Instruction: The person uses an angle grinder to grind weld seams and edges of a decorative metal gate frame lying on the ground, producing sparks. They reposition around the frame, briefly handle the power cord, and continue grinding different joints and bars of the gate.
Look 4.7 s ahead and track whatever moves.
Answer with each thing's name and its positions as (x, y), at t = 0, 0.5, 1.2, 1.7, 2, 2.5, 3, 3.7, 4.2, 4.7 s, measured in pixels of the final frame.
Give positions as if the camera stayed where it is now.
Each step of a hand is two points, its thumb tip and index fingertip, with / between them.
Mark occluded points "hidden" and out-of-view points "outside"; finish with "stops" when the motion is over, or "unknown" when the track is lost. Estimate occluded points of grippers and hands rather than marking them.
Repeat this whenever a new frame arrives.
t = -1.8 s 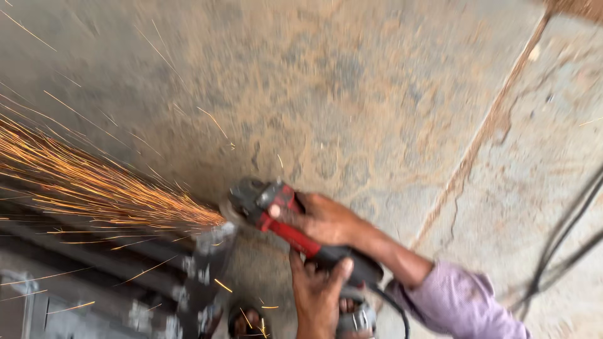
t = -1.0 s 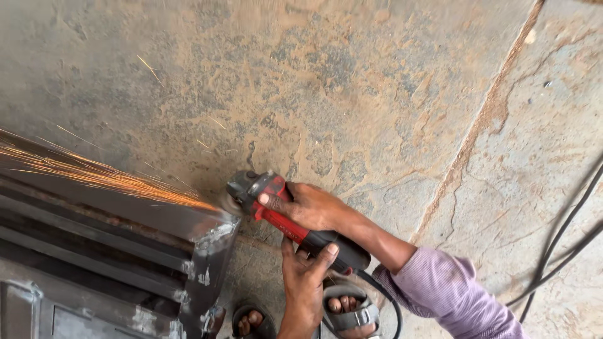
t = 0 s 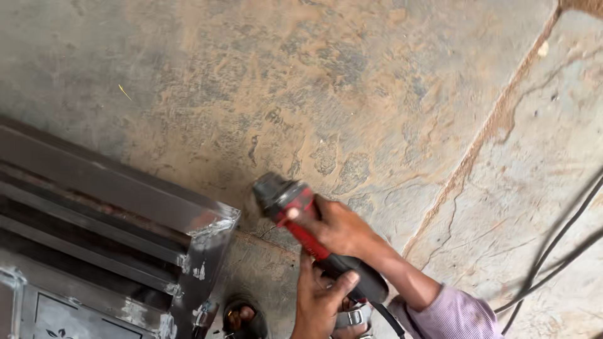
red and black angle grinder: (305, 226) (288, 220) (284, 222) (293, 238) (287, 236) (280, 235) (277, 235) (283, 233) (286, 232) (326, 209)
left hand: (348, 274)/(309, 236) (336, 262)/(298, 226) (334, 266)/(298, 229) (329, 286)/(294, 243) (318, 282)/(287, 239) (308, 285)/(281, 240) (302, 284)/(270, 241) (308, 281)/(285, 240) (333, 285)/(305, 233) (382, 254)/(346, 216)
right hand: (287, 215)/(305, 215) (268, 211)/(293, 209) (266, 213)/(288, 210) (290, 223)/(295, 216) (289, 217)/(290, 216) (289, 216)/(283, 213) (288, 215)/(276, 223) (280, 232)/(289, 216) (273, 251)/(297, 206) (308, 209)/(335, 190)

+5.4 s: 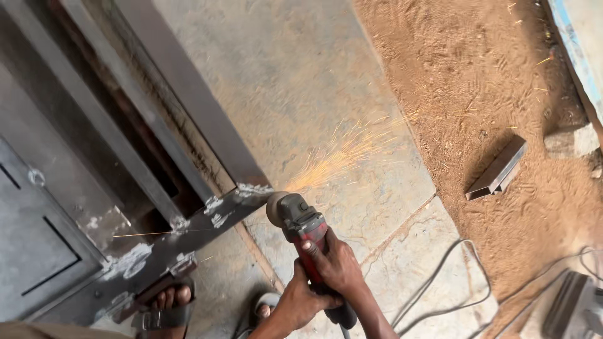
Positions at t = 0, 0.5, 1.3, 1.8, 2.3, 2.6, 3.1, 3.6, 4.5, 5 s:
red and black angle grinder: (311, 241) (331, 248) (333, 218) (320, 203) (303, 188) (307, 187) (309, 187) (314, 187) (320, 189) (321, 191)
left hand: (338, 301)/(314, 261) (359, 315)/(333, 271) (395, 275)/(352, 230) (378, 243)/(360, 209) (359, 227)/(342, 188) (363, 226)/(342, 185) (365, 228)/(347, 184) (370, 234)/(349, 184) stops
right hand: (303, 243)/(319, 233) (328, 255)/(342, 245) (321, 235)/(336, 195) (315, 231)/(333, 177) (300, 214)/(317, 161) (304, 214)/(322, 160) (308, 213)/(324, 160) (312, 212)/(329, 163) (318, 214)/(338, 164) (318, 215)/(339, 166)

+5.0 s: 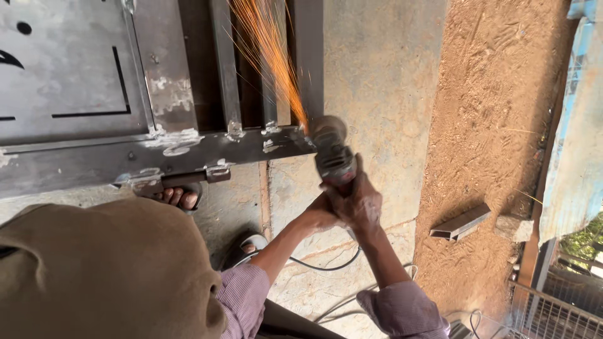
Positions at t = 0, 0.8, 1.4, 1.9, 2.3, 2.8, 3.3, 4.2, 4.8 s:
red and black angle grinder: (336, 167) (336, 171) (344, 171) (353, 177) (315, 163) (357, 166) (386, 273) (524, 210) outside
black power cord: (326, 268) (326, 268) (326, 268) (326, 268) (326, 268) (326, 268) (326, 268) outside (438, 249)
left hand: (367, 225)/(364, 177) (366, 230)/(366, 181) (361, 230)/(354, 185) (360, 237)/(348, 194) (354, 222)/(345, 177) (367, 248)/(333, 179) outside/(370, 308) outside outside
right hand: (322, 186)/(362, 153) (321, 188)/(362, 154) (324, 189)/(363, 157) (340, 179)/(367, 165) (303, 183)/(339, 145) (374, 149)/(354, 163) (396, 249)/(372, 246) (556, 146)/(495, 151) outside

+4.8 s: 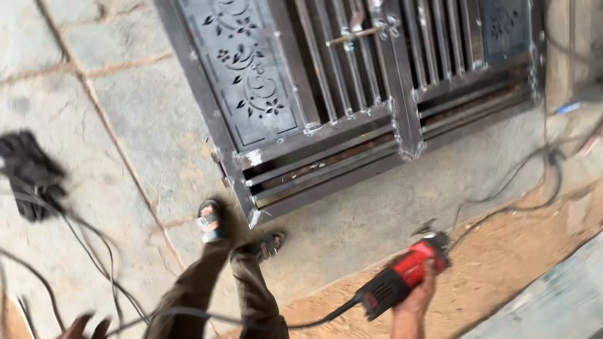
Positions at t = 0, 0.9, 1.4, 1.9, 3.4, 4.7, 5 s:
red and black angle grinder: (407, 271) (357, 84) (307, 132) (284, 127) (279, 118) stops
black power cord: (207, 315) (232, 248) (260, 239) (222, 219) stops
left hand: (113, 303)/(107, 291) (299, 236)/(289, 244) (300, 196)/(291, 197) (287, 125)/(297, 118) (285, 116)/(287, 107) stops
right hand: (431, 261)/(414, 253) (360, 105)/(367, 74) (312, 146)/(305, 114) (300, 131)/(283, 108) (296, 120)/(276, 102) stops

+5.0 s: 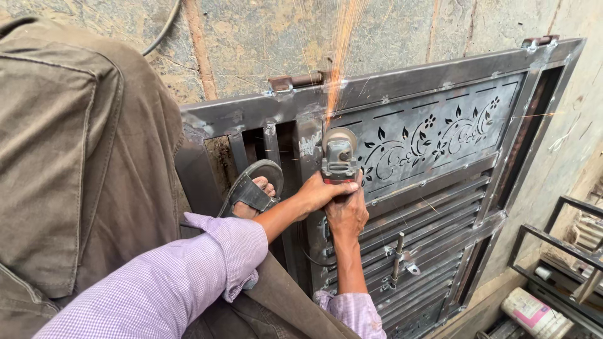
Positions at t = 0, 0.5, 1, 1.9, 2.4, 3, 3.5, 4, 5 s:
red and black angle grinder: (340, 166) (325, 168) (326, 168) (327, 171) (320, 171) (314, 228) (306, 213) (307, 209) (310, 211)
left hand: (352, 188)/(346, 180) (344, 188)/(341, 183) (341, 189)/(337, 179) (345, 188)/(338, 183) (335, 191)/(328, 182) (322, 248)/(292, 237) (315, 230)/(293, 233) (317, 226)/(292, 230) (317, 226)/(298, 234)
right hand: (327, 190)/(360, 170) (318, 192)/(352, 169) (316, 190)/(348, 171) (317, 191)/(350, 172) (311, 192)/(342, 174) (303, 236)/(313, 242) (294, 227)/(319, 222) (299, 223)/(319, 219) (303, 227)/(324, 220)

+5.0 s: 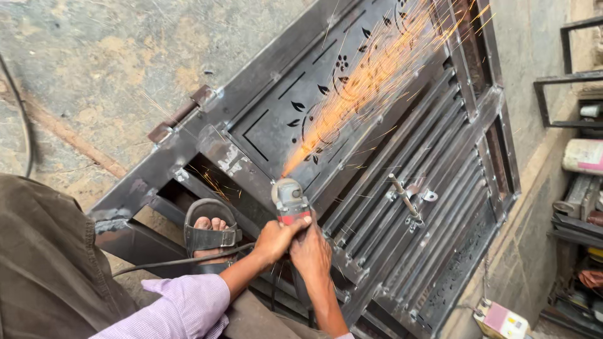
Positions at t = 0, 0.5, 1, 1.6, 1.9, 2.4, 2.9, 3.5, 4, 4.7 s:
red and black angle grinder: (293, 209) (294, 208) (297, 207) (299, 203) (299, 202) (300, 205) (314, 211) outside (322, 263) (307, 225)
left hand: (305, 219)/(297, 233) (306, 218)/(301, 233) (309, 217)/(304, 228) (313, 214)/(310, 229) (313, 212)/(310, 229) (312, 216)/(308, 230) (326, 226)/(314, 234) outside (329, 267)/(323, 281) (325, 233)/(321, 244)
right hand: (292, 228)/(310, 208) (293, 228)/(311, 205) (297, 225)/(312, 207) (301, 224)/(315, 202) (302, 224)/(315, 204) (300, 228)/(318, 203) (305, 223)/(321, 221) outside (325, 273)/(337, 265) (314, 243)/(319, 226)

